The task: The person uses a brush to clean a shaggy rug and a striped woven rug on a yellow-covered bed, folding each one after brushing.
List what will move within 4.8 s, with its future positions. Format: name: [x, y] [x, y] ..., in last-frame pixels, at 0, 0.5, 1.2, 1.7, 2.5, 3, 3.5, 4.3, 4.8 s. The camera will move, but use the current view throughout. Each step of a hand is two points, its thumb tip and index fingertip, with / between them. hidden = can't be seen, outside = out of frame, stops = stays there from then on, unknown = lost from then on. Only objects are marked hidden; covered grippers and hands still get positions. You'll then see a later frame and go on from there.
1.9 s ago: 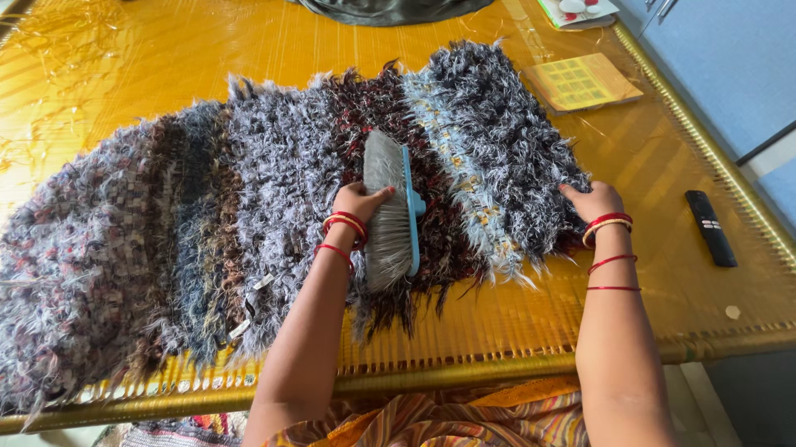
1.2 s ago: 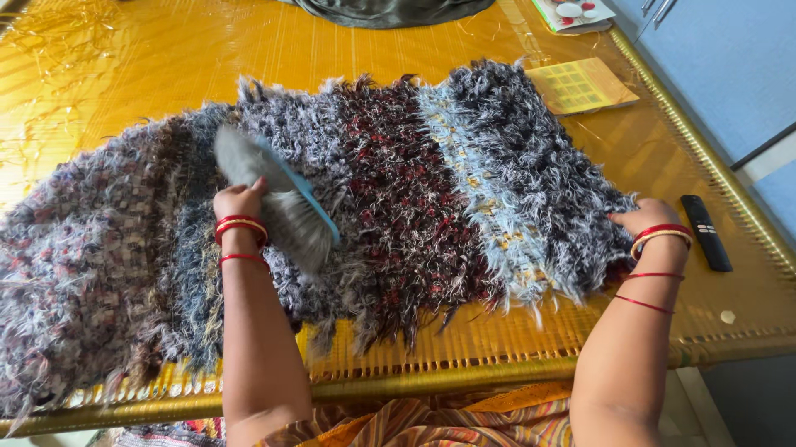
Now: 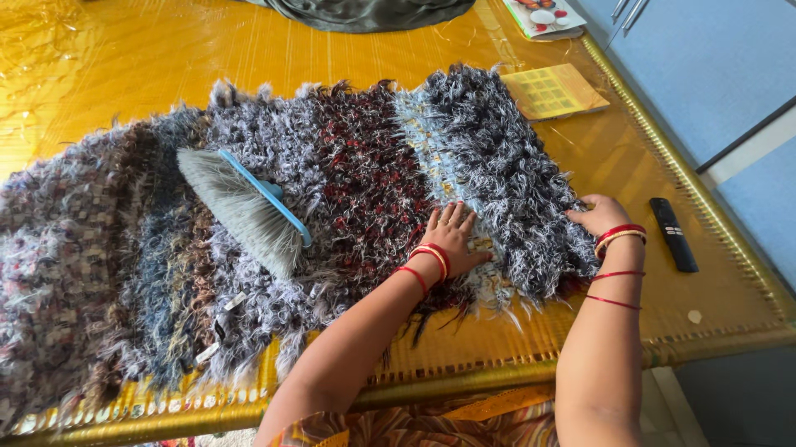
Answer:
shaggy multicoloured rug: [296, 226] [296, 226] [296, 226] [296, 226] [296, 226] [296, 226] [290, 224] [290, 233] [264, 254]
left hand: [493, 256]/[473, 209] [492, 255]/[474, 209] [525, 330]/[506, 274] [528, 320]/[514, 270] [511, 253]/[506, 232] [509, 266]/[494, 220] [513, 271]/[504, 223] [504, 264]/[492, 222] [399, 163]/[403, 160]
right hand: [568, 215]/[578, 207] [562, 193]/[577, 212] [544, 197]/[554, 196] [492, 208]/[497, 196] [587, 180]/[590, 179] [553, 196]/[570, 190] [562, 188]/[570, 194] [535, 175]/[534, 171] [465, 167]/[470, 146]

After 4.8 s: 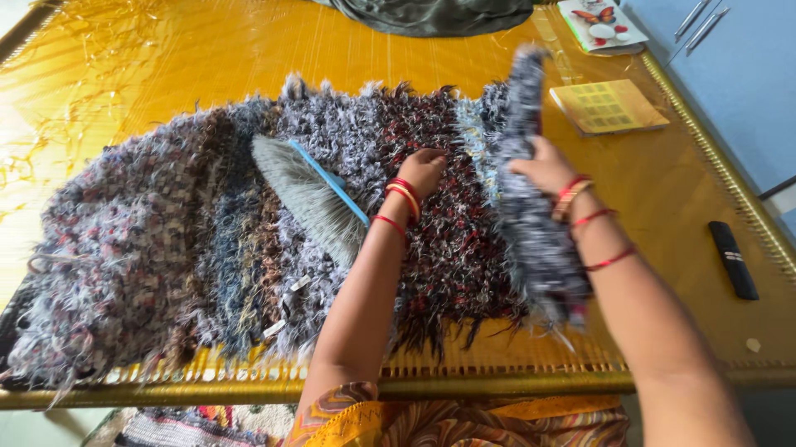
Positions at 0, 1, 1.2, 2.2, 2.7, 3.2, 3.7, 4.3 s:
blue brush with grey bristles: [313, 199] [313, 199] [313, 199] [313, 199] [313, 199] [313, 199] [455, 207] [446, 207]
shaggy multicoloured rug: [311, 236] [294, 221] [298, 220] [427, 232] [432, 230] stops
left hand: [443, 158]/[446, 156] [440, 174]/[426, 146] [462, 190]/[430, 153] [613, 233]/[579, 189] [554, 199]/[543, 167] [344, 187]/[315, 170] stops
right hand: [510, 167]/[516, 146] [512, 186]/[518, 177] [504, 181]/[509, 175] [658, 221]/[649, 214] [648, 217]/[644, 217] [652, 221]/[663, 214] [489, 223]/[498, 201] [485, 221]/[487, 226]

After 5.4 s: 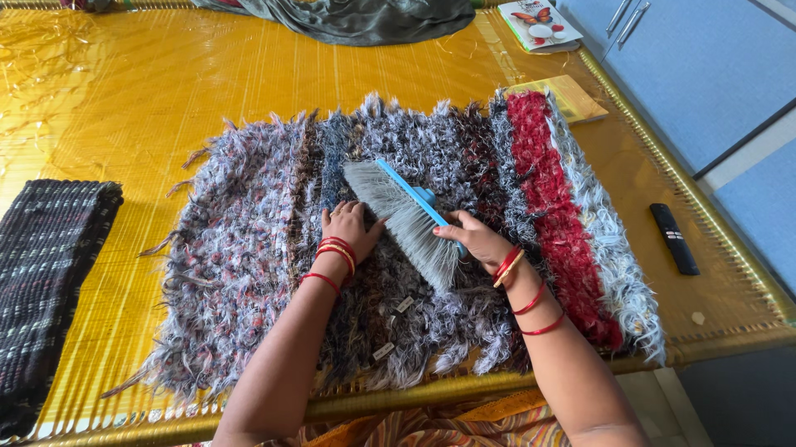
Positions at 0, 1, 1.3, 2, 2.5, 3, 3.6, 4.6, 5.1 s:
blue brush with grey bristles: [405, 220] [455, 171] [509, 168] [518, 166] [354, 169] [518, 138] [344, 180] [489, 136] [435, 162]
left hand: [385, 220]/[358, 202] [375, 224]/[350, 197] [374, 229]/[351, 197] [338, 221]/[310, 190] [311, 215]/[281, 188] [287, 211]/[256, 188] [281, 214]/[247, 191] [384, 211]/[361, 175] [313, 219]/[285, 190]
right hand: [436, 232]/[437, 225] [490, 200]/[473, 197] [520, 180]/[516, 181] [517, 183]/[537, 164] [374, 211]/[384, 160] [516, 170]/[546, 135] [384, 210]/[381, 180] [485, 178]/[505, 139] [442, 198]/[453, 151]

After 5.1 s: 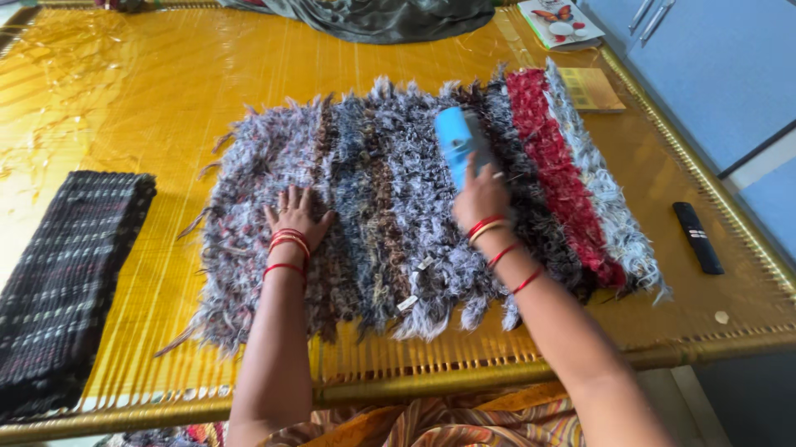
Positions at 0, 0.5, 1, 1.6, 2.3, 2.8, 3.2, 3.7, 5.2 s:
blue brush with grey bristles: [461, 155] [501, 169] [354, 245] [364, 281] [363, 253] [478, 164] [319, 229] [504, 143] [431, 107]
shaggy multicoloured rug: [420, 209] [420, 209] [420, 209] [420, 209] [424, 225] [425, 222] [420, 215] stops
left hand: [335, 213]/[307, 185] [323, 220]/[306, 192] [313, 219]/[299, 192] [292, 221]/[270, 200] [229, 239]/[212, 236] [216, 220]/[202, 210] [197, 238]/[176, 236] [376, 222]/[350, 194] [385, 235]/[338, 193]
right hand: [463, 193]/[476, 146] [503, 210]/[519, 171] [385, 289]/[385, 251] [409, 323]/[399, 287] [398, 298]/[390, 254] [478, 204]/[493, 168] [354, 261]/[344, 228] [499, 177]/[518, 144] [431, 128]/[438, 130]

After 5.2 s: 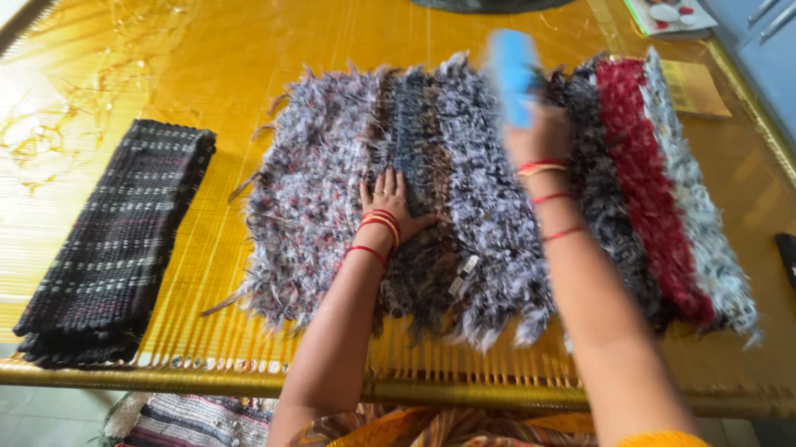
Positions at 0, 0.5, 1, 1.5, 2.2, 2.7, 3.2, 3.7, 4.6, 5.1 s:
blue brush with grey bristles: [514, 87] [369, 122] [520, 149] [515, 183] [465, 193] [403, 206] [443, 199] [450, 208] [427, 185] [394, 183]
shaggy multicoloured rug: [485, 196] [485, 196] [485, 196] [485, 196] [485, 196] [485, 196] [485, 196] [469, 214] [458, 211] [474, 209]
left hand: [440, 221]/[396, 169] [431, 224]/[392, 173] [349, 203]/[316, 168] [327, 197]/[316, 171] [329, 193]/[314, 170] [311, 173]/[301, 157] [399, 174]/[393, 157] [485, 211]/[465, 172] [448, 239]/[440, 202] [406, 213]/[392, 185]
right hand: [509, 111]/[516, 115] [401, 159]/[407, 128] [513, 198]/[541, 154] [522, 234]/[530, 210] [478, 253]/[494, 207] [431, 242]/[442, 209] [450, 221]/[444, 224] [688, 206]/[707, 198] [672, 228]/[711, 229] [681, 174]/[710, 143]

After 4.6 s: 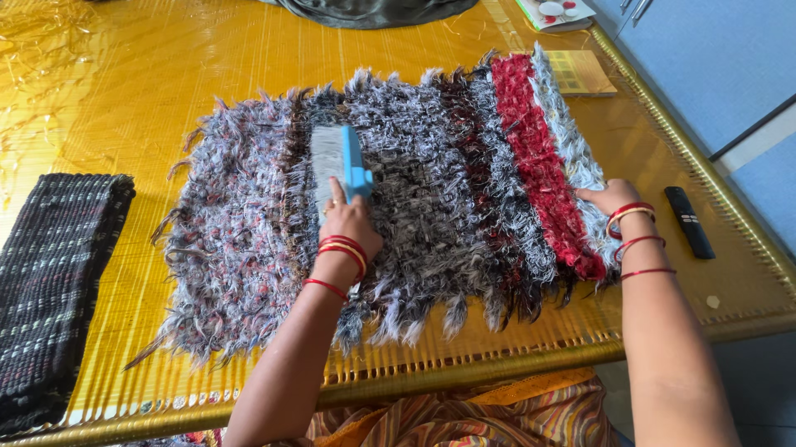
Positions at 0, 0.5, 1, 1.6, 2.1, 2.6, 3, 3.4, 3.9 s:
blue brush with grey bristles: [342, 186] [310, 189] stops
shaggy multicoloured rug: [388, 209] [395, 203] [342, 210] [342, 211] [345, 215] [345, 210] [364, 210] [451, 207] [458, 212]
left hand: [368, 234]/[355, 200] [324, 216]/[307, 192] [366, 194]/[366, 178] [424, 216]/[402, 191] [437, 183]/[408, 157] [436, 193]/[409, 160] [463, 192]/[434, 162] [550, 207]/[518, 171] [337, 129]/[314, 133]
right hand: [576, 193]/[609, 188] [565, 143]/[583, 112] [400, 221]/[409, 194] [485, 201]/[479, 189] [488, 170]/[496, 168] [478, 177]/[488, 143] [508, 169]/[510, 139] [613, 184]/[632, 159] [494, 179]/[490, 160]

